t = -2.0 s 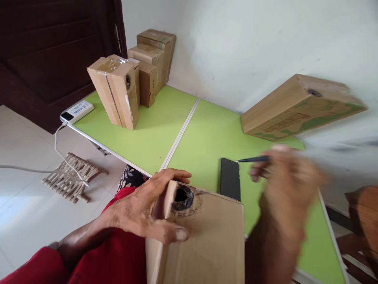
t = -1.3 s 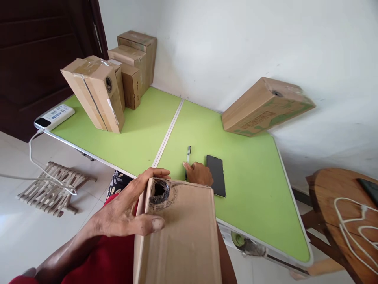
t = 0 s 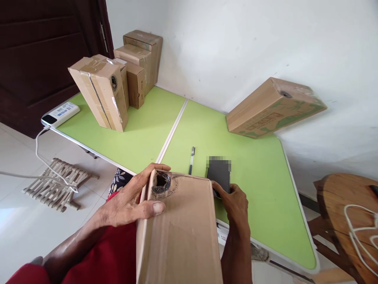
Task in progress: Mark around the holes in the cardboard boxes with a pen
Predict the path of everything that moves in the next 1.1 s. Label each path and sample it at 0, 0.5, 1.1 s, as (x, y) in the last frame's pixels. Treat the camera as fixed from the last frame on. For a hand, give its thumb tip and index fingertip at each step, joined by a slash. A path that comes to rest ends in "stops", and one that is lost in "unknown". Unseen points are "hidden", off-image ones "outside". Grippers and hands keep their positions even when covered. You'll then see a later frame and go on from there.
black smartphone: (219, 176) (231, 189) hidden
right hand: (212, 181)/(222, 188) (229, 192)/(229, 192) (357, 240)/(259, 197)

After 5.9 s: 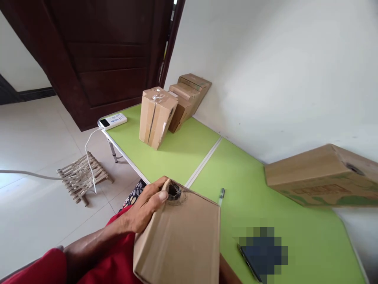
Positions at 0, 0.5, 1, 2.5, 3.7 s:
plain brown cardboard box with a hole: (180, 235) (169, 177) (194, 172) (126, 128) (126, 128)
cardboard box with green print: (325, 177) (325, 177) (325, 177) (325, 177) outside

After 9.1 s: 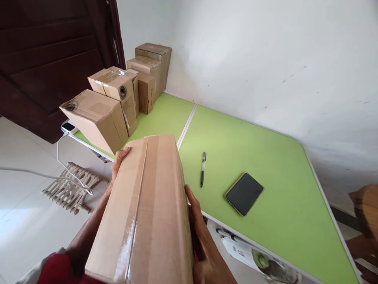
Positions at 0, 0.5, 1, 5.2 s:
cardboard box with green print: (145, 209) (173, 203) (193, 214) (167, 244)

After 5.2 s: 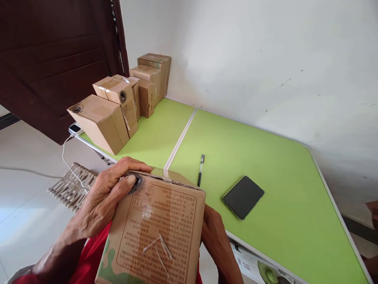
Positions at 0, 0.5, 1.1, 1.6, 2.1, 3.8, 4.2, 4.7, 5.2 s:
cardboard box with green print: (155, 233) (144, 207) (149, 196) (152, 198) (146, 198) (157, 168) (160, 175) (154, 172) (155, 188)
left hand: (138, 173)/(154, 175) (126, 162)/(140, 165) (131, 160)/(145, 164) (133, 161)/(145, 165) (120, 162)/(138, 164) (146, 142)/(155, 153) (142, 149)/(156, 158) (134, 155)/(154, 161) (132, 162)/(151, 165)
right hand: (192, 196)/(189, 216) (179, 155)/(180, 154) (174, 144)/(176, 142) (174, 137)/(176, 131) (257, 130)/(253, 130) (199, 157)/(195, 160) (196, 159)/(192, 166) (181, 157)/(182, 162) (202, 163)/(202, 167)

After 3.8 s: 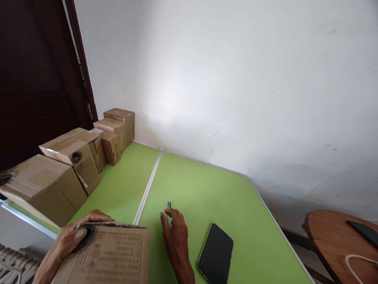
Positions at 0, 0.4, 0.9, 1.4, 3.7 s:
black and white pen: (169, 208) (169, 208) (169, 208) (169, 208) (234, 234)
cardboard box with green print: (106, 256) (107, 271) outside outside outside
left hand: (91, 222)/(110, 224) (84, 235)/(108, 235) (64, 259)/(98, 252) (62, 268)/(95, 259) (80, 261)/(119, 274)
right hand: (164, 212)/(162, 215) (159, 219)/(158, 226) (144, 218)/(148, 222) (168, 221)/(170, 224) (225, 234)/(225, 247)

